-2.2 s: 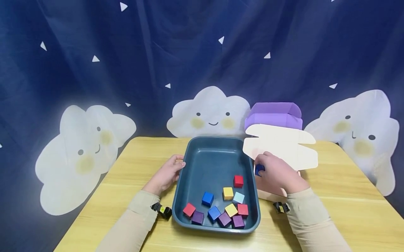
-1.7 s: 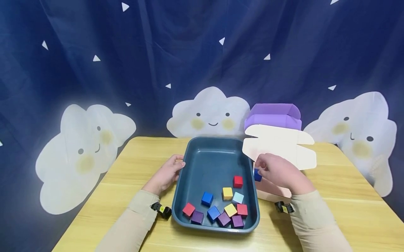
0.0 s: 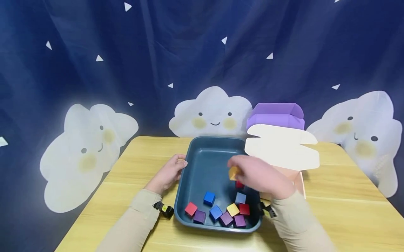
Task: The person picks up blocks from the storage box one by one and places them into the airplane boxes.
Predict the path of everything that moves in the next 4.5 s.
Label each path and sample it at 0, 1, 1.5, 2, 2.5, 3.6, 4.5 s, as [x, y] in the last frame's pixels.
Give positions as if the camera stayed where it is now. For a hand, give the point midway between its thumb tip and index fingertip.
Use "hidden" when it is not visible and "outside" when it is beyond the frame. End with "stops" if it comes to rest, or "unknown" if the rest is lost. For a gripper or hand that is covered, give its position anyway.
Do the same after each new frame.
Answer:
yellow block: [234, 173] [267, 173] stops
blue block: [209, 199] [209, 199] [209, 199] [209, 199] [208, 198] [213, 201] [246, 170]
right hand: [234, 174] [265, 175] [266, 174] [234, 172] [204, 196] [214, 204] [244, 174]

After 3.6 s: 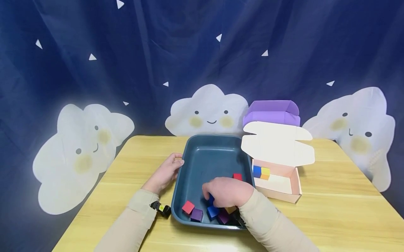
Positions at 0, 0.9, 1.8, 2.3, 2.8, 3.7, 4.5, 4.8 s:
blue block: [210, 200] [242, 168] [273, 171] [274, 173] [271, 175] stops
right hand: [211, 202] [240, 172] [274, 171] [276, 173] [270, 176] [223, 184] [211, 217] [212, 218]

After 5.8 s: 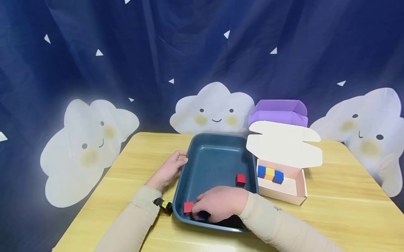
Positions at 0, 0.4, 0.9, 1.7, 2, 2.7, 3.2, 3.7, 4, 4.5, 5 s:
purple block: [203, 215] [213, 187] [258, 169] [261, 180] stops
blue block: [215, 212] [215, 212] [215, 212] [215, 212] [215, 212] [215, 212] [215, 212] [215, 212] [214, 214] [216, 207] [253, 172]
right hand: [202, 220] [210, 189] [258, 167] [261, 172] [261, 173] [256, 170] [213, 188] [211, 215] [212, 221] [215, 211] [252, 175]

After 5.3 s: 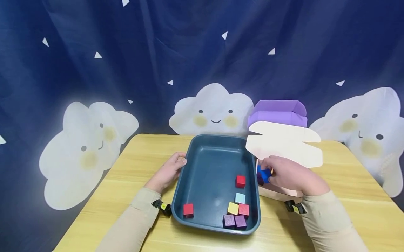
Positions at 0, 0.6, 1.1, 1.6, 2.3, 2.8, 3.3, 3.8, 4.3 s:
blue block: [266, 175] [262, 179] [261, 180] stops
right hand: [266, 177] [262, 179] [260, 181] [261, 182] [261, 184] [260, 185] [260, 177] [235, 180] [194, 195]

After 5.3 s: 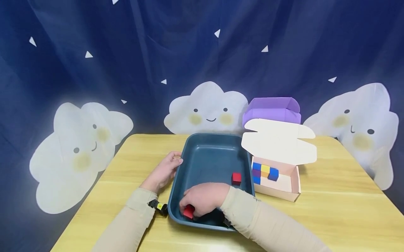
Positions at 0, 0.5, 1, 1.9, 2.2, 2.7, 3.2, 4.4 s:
red block: [189, 211] [193, 195] [214, 178] [263, 168] [266, 172] [265, 174] [264, 177] [264, 178]
right hand: [190, 217] [190, 200] [211, 182] [262, 169] [265, 175] [263, 179] [263, 178] [269, 183]

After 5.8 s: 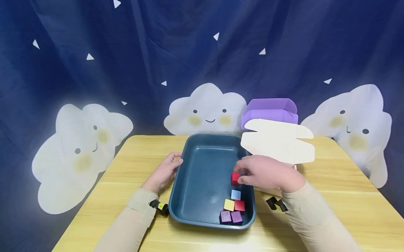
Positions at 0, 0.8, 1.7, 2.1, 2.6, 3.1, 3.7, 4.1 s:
yellow block: [229, 205] hidden [240, 178] [266, 177] [263, 180] [263, 181] [264, 182] hidden
right hand: [237, 179] [230, 211] [243, 178] [264, 175] [261, 180] [260, 181] [244, 168] [212, 205]

